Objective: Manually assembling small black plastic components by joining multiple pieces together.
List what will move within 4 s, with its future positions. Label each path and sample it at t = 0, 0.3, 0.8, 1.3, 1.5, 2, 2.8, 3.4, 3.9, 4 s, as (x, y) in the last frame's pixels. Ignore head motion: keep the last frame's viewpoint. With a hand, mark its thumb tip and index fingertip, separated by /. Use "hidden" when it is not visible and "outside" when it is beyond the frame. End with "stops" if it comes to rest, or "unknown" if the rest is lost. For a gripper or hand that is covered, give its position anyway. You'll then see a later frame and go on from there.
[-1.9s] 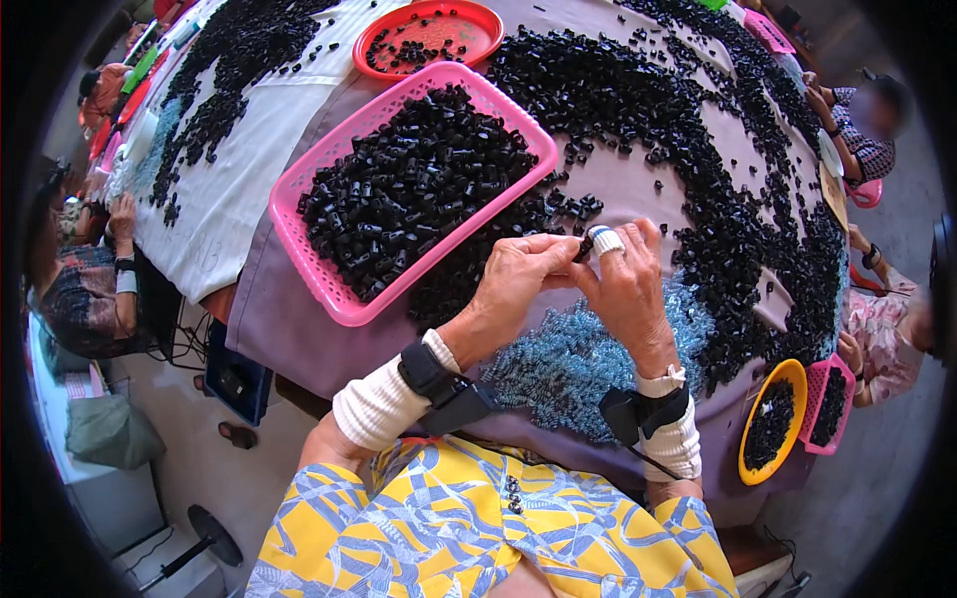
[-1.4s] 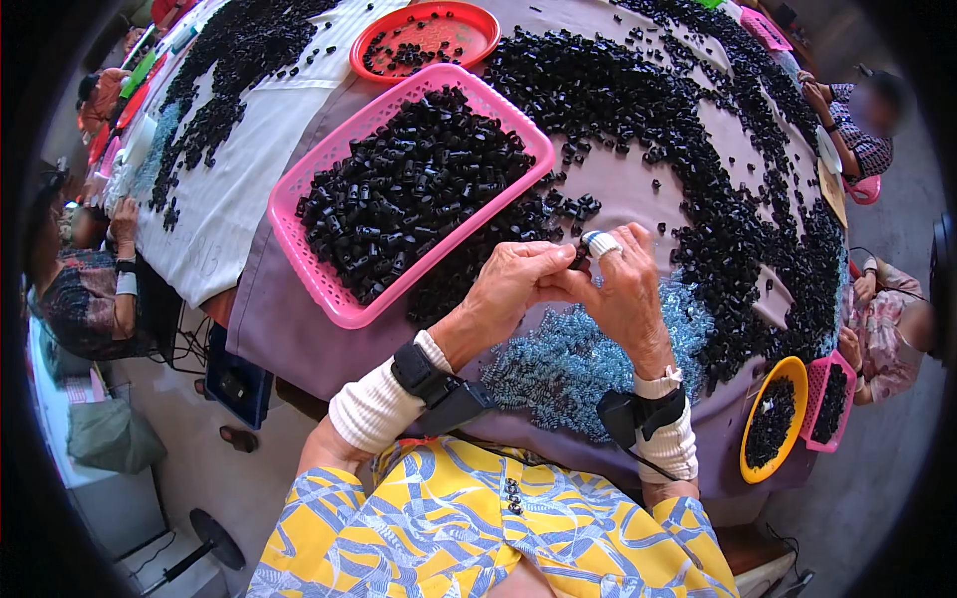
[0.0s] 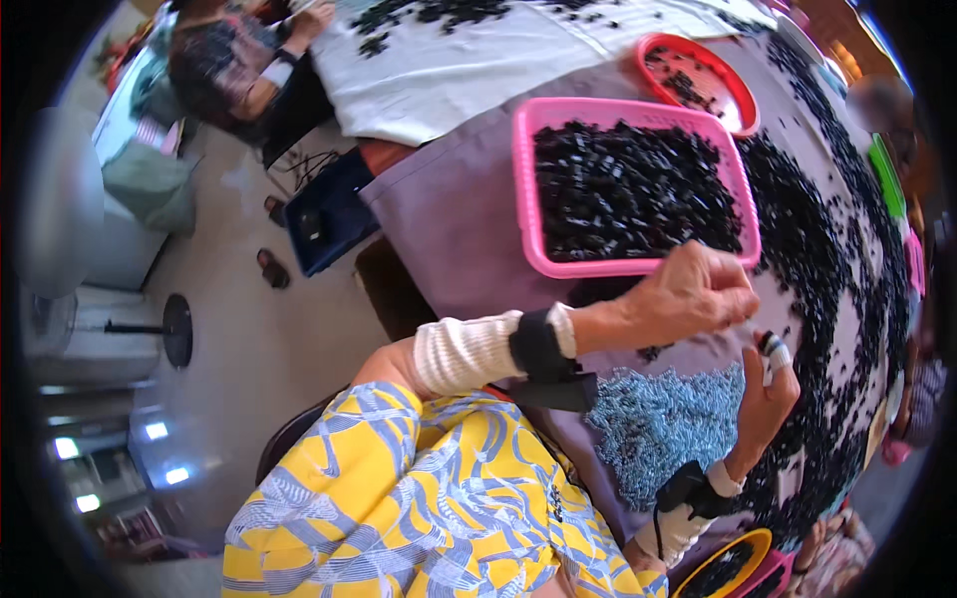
left hand: (750, 292)/(742, 306) (741, 308)/(734, 321) (720, 280)/(714, 290) (718, 273)/(709, 283) (718, 276)/(711, 288) (722, 278)/(719, 287) (725, 278)/(720, 287) (728, 281)/(723, 290) (720, 287)/(720, 300) (721, 287)/(718, 302)
right hand: (748, 347)/(760, 338) (733, 338)/(742, 337) (708, 322)/(719, 319) (699, 316)/(713, 318) (699, 318)/(713, 319) (702, 317)/(714, 314) (704, 313)/(713, 310) (703, 320)/(713, 314) (698, 325)/(707, 318) (704, 320)/(709, 324)

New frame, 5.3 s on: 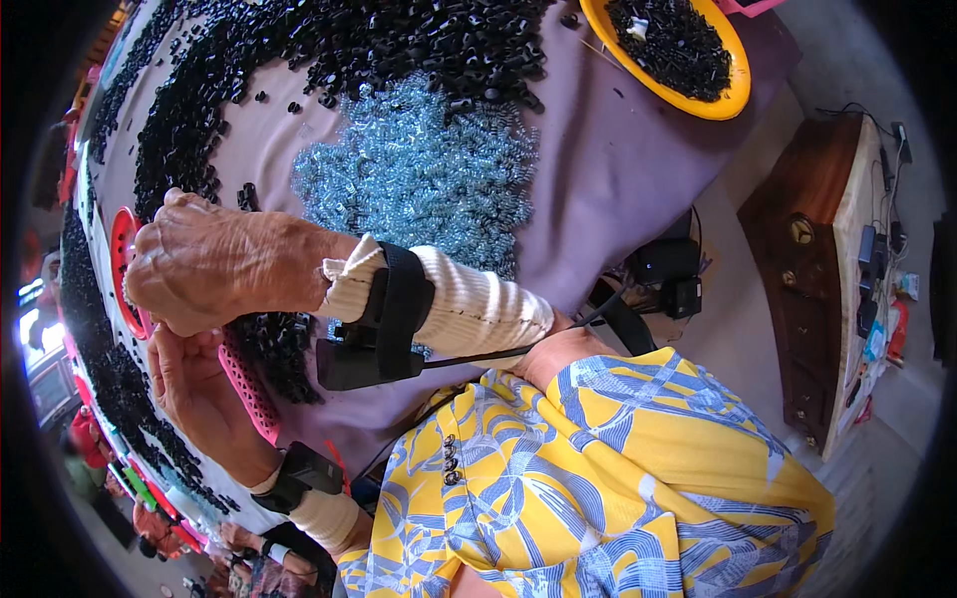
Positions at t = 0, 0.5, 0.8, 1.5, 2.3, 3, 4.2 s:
left hand: (159, 345)/(171, 324) (161, 347)/(171, 321) (161, 341)/(170, 312) (163, 382)/(168, 365) (186, 366)/(194, 350) (217, 294)/(229, 274) (232, 296)/(235, 277)
right hand: (167, 314)/(172, 293) (170, 312)/(177, 294) (168, 309)/(175, 292) (197, 225)/(209, 200) (273, 187)/(265, 182) (244, 286)/(226, 272) (302, 191)/(292, 185)

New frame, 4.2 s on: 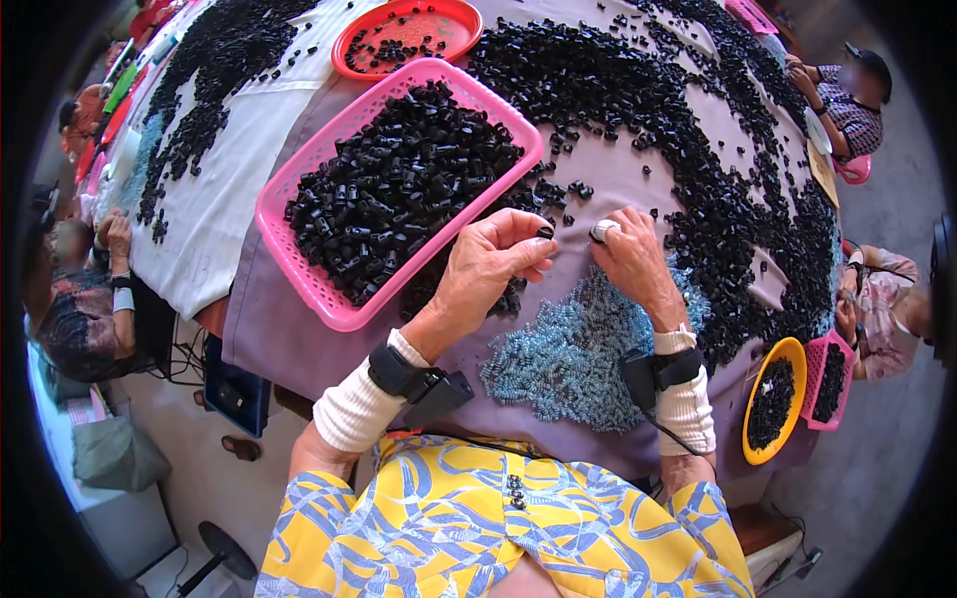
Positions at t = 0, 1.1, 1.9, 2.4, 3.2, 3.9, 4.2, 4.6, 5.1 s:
small black plastic housing: (544, 232) (557, 252) (510, 203) (530, 209) (564, 226) (565, 232) stops
left hand: (546, 241)/(548, 230) (557, 262)/(562, 241) (508, 211)/(512, 197) (530, 220)/(531, 208) (568, 236)/(568, 218) (568, 240)/(573, 224) (569, 245)/(571, 228) stops
right hand: (596, 246)/(600, 237) (566, 249)/(569, 220) (572, 221)/(578, 213) (566, 226)/(575, 221) (582, 234)/(571, 218) (592, 230)/(573, 224) (590, 231)/(587, 217) (584, 234)/(593, 223) (580, 242)/(588, 232)

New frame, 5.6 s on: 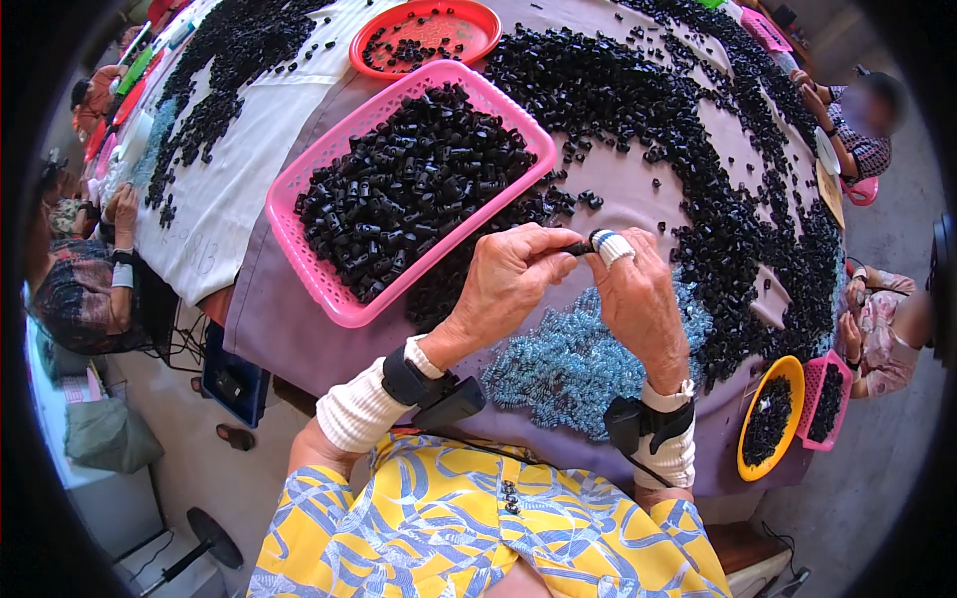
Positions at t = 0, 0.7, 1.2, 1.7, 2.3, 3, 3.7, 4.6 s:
left hand: (567, 261)/(577, 240) (570, 261)/(580, 241) (556, 260)/(571, 240) (556, 261)/(567, 241) (564, 257)/(572, 241) (568, 251)/(578, 255) (566, 260)/(577, 269) (453, 182)/(477, 202)
right hand: (592, 260)/(599, 248) (601, 259)/(597, 249) (583, 262)/(588, 255) (584, 261)/(587, 260) (565, 266)/(586, 247) (569, 268)/(593, 258) (571, 273)/(590, 274) (583, 269)/(605, 247)

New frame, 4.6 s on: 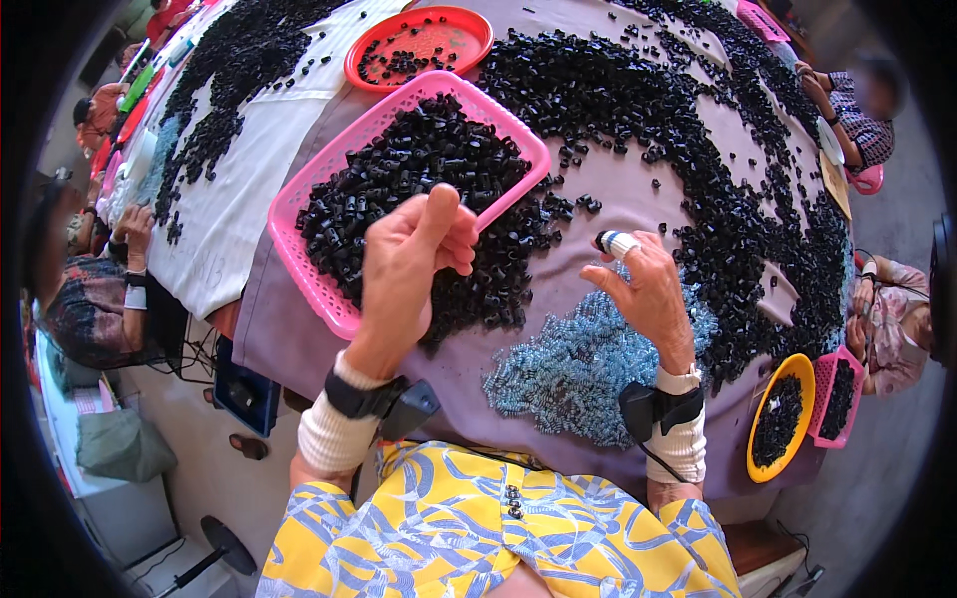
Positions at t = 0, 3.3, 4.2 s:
small black plastic housing: hidden (580, 235) (542, 260)
left hand: (436, 194)/(464, 212) (534, 265)/(540, 255) (526, 266)/(540, 255)
right hand: (580, 273)/(603, 250) (587, 242)/(594, 228) (594, 263)/(599, 254)

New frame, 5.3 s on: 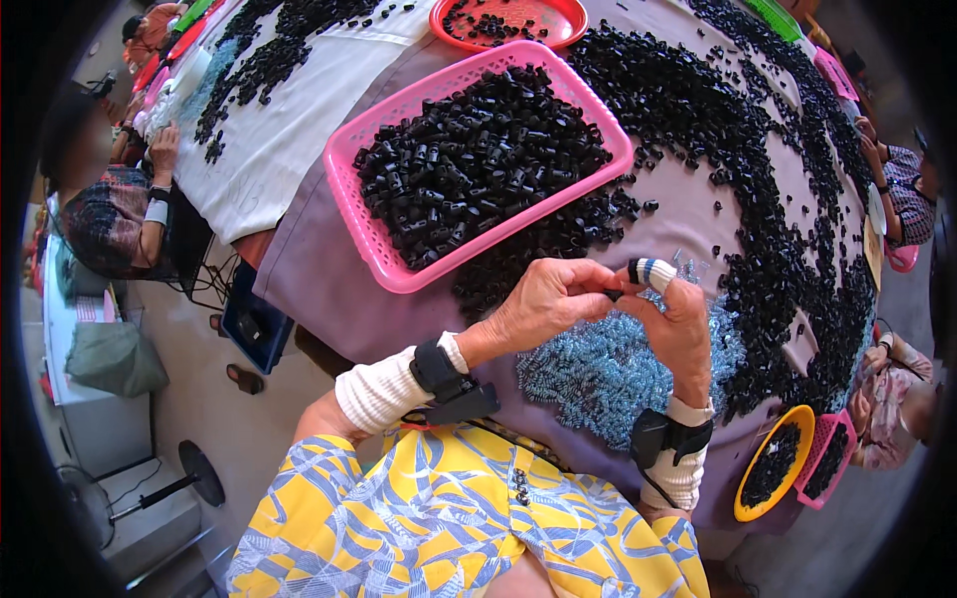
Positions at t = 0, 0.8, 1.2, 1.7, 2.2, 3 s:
small black plastic housing: (613, 295) (590, 249) (609, 256) (614, 258) (619, 257) (622, 260)
small black plastic cap: hidden (632, 239) (620, 266) (627, 266) (633, 258) (635, 261)
left hand: (606, 303)/(617, 287) (590, 260)/(589, 249) (605, 264)/(607, 254) (612, 269)/(615, 253) (619, 272)/(624, 251) (616, 276)/(630, 251)
right hand: (620, 301)/(628, 277) (624, 246)/(634, 235) (619, 276)/(633, 262) (628, 275)/(638, 265) (634, 266)/(648, 259) (635, 273)/(648, 264)

